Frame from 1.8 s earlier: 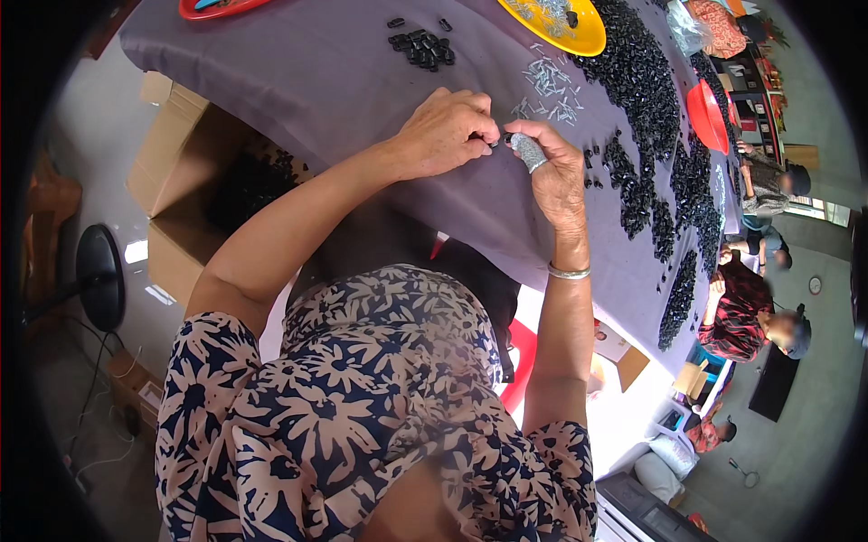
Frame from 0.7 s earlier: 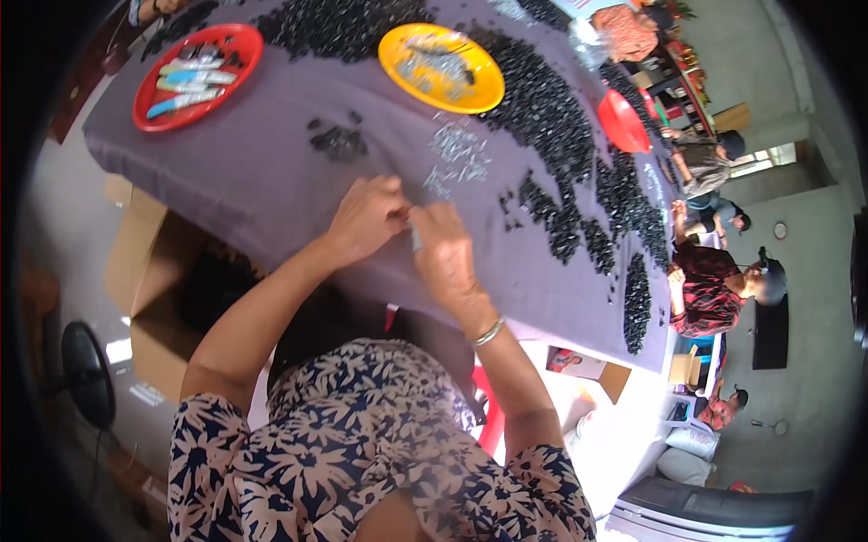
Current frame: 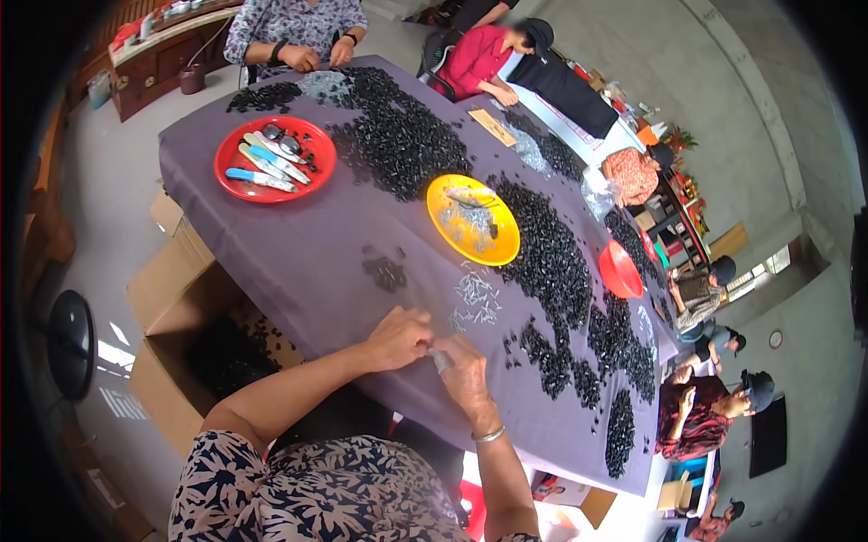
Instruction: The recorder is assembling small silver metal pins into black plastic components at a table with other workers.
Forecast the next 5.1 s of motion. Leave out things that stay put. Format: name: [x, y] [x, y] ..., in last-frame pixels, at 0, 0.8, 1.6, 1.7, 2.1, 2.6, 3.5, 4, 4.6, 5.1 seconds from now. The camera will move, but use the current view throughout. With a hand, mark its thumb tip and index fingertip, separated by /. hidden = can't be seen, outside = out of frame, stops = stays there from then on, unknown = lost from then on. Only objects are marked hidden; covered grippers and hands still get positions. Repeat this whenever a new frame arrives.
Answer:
left hand: [426, 352]/[422, 349] [428, 355]/[438, 333] [427, 358]/[444, 334] [424, 356]/[440, 333] [400, 304]/[406, 294] [432, 368]/[445, 359] [444, 361]/[449, 353] [439, 401]/[443, 394] stops
right hand: [436, 351]/[437, 345] [438, 353]/[439, 347] [428, 358]/[433, 358] [432, 355]/[436, 354] [511, 393]/[514, 384] [523, 354]/[517, 347] [455, 366]/[453, 357] [461, 310]/[456, 298] [398, 289]/[399, 278] [417, 277]/[415, 273]

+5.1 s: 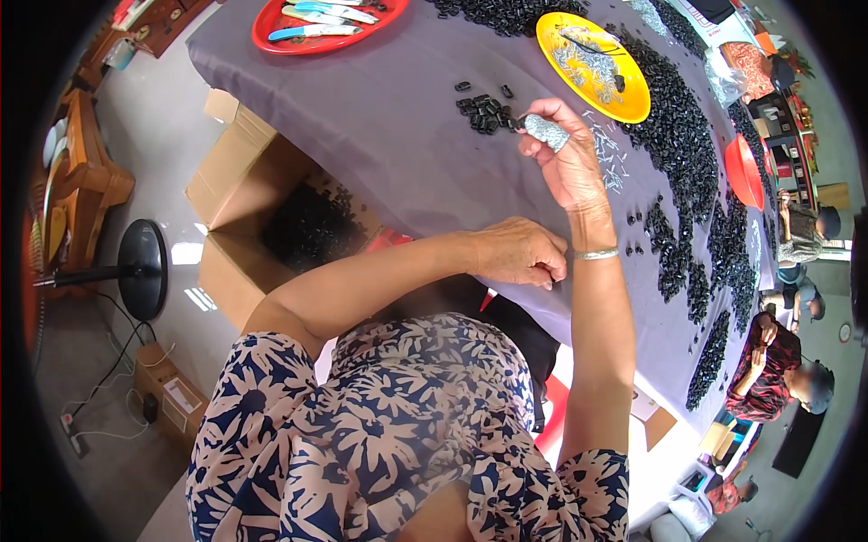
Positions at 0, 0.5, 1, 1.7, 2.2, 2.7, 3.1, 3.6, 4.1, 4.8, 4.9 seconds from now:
small black plastic component: [517, 125] [535, 166] [550, 207] [536, 208] [540, 214] [545, 214] [544, 213] [544, 213] [540, 210] stops
left hand: [545, 287]/[554, 278] [541, 292]/[552, 283] [547, 220]/[550, 212] [532, 212]/[535, 207] [535, 217]/[539, 211] [537, 219]/[538, 211] [539, 218]/[539, 207] [538, 219]/[537, 211] [531, 210]/[533, 203] stops
right hand: [531, 121]/[528, 116] [527, 130]/[516, 113] [666, 252]/[667, 246] [596, 215]/[597, 207] [583, 220]/[588, 216] [565, 223]/[558, 207] [565, 223]/[553, 212] [563, 221]/[563, 206] [544, 211]/[550, 207] [649, 262]/[652, 250] [649, 262]/[651, 243]

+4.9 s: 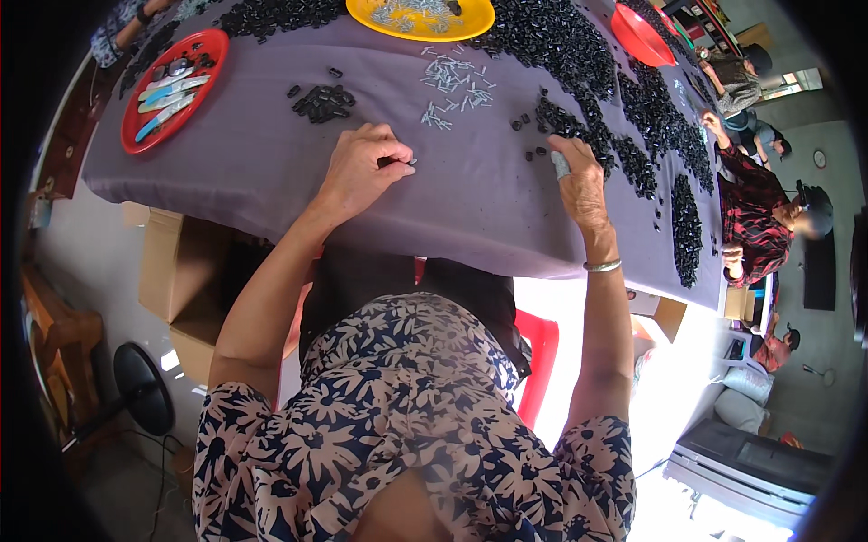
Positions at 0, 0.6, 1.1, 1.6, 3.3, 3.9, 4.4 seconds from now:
left hand: [404, 166]/[404, 155] [414, 170]/[411, 161] [415, 169]/[413, 162] [419, 176]/[417, 169] [433, 174]/[430, 149] [435, 185]/[437, 157] [403, 173]/[405, 153]
right hand: [563, 159]/[553, 139] [553, 157]/[560, 150] [483, 166]/[474, 154] [441, 162]/[435, 153] [431, 161]/[430, 158] [432, 182]/[438, 180] [434, 182]/[437, 178]

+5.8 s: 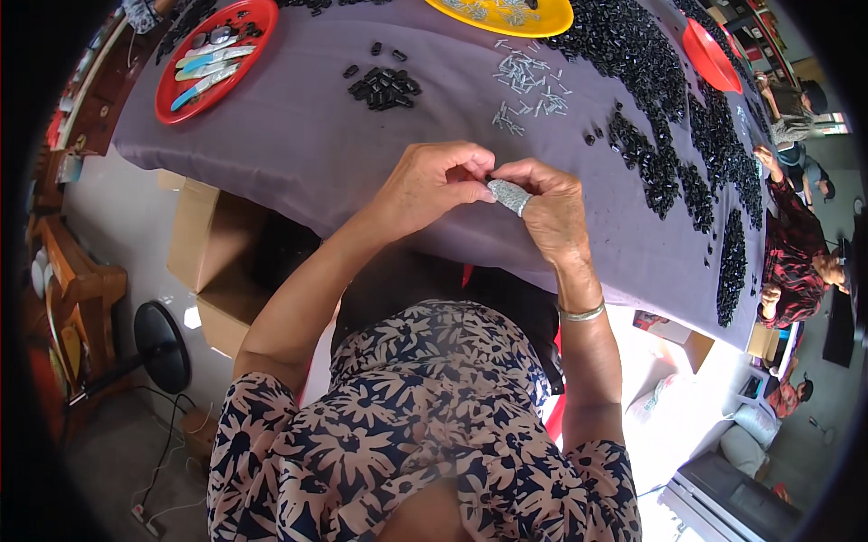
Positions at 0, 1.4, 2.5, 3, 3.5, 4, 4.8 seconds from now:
left hand: [485, 195]/[489, 169] [479, 173]/[481, 165] [484, 173]/[481, 166] [488, 174]/[484, 165] [482, 175]/[481, 167] [484, 175]/[479, 164] [498, 173]/[504, 129]
right hand: [497, 187]/[493, 174] [544, 132]/[540, 126] [509, 158]/[509, 151] [505, 156]/[507, 150] [516, 160]/[512, 157] [511, 163]/[503, 152] [518, 160]/[511, 157]

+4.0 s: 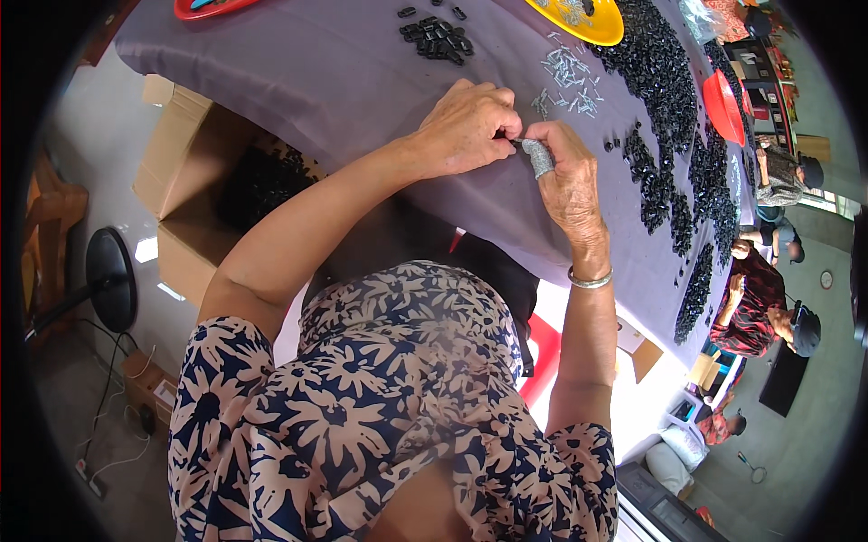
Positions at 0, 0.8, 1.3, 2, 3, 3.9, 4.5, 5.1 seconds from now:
small black plastic component: [514, 144] [513, 131] hidden hidden hidden [541, 152] [539, 160] [536, 168]
silver metal pin: [518, 141] [539, 141] [529, 146] hidden [568, 153] [552, 158] hidden hidden
left hand: [506, 149]/[505, 138] [525, 151]/[543, 113] [519, 143]/[542, 115] [524, 138]/[537, 126] [506, 119]/[516, 111] [537, 157]/[548, 151] [530, 158]/[556, 143] [528, 169]/[564, 141]
right hand: [536, 146]/[533, 134] [545, 144]/[539, 140] [538, 140]/[529, 139] [538, 135]/[525, 135] [579, 156]/[571, 152] [562, 160]/[556, 157] [554, 162]/[551, 160] [554, 169]/[553, 166]

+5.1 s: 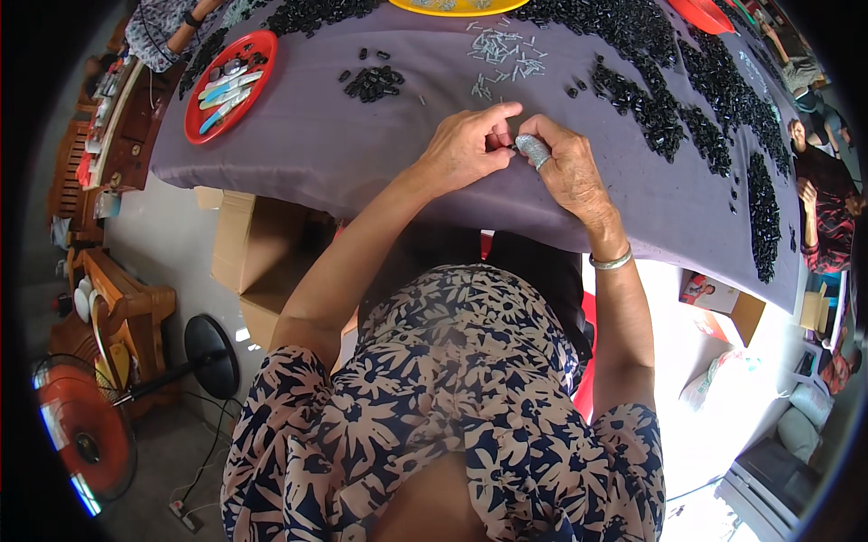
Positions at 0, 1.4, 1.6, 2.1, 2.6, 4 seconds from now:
left hand: [506, 152]/[522, 110] [507, 150]/[525, 108] [508, 151]/[520, 119] [517, 157]/[523, 150] [518, 148]/[525, 139] [519, 147]/[531, 105]
right hand: [526, 140]/[525, 138] [522, 146]/[514, 134] [563, 130]/[554, 109] [584, 101]/[581, 89] [565, 125]/[567, 114] [543, 140]/[517, 129]

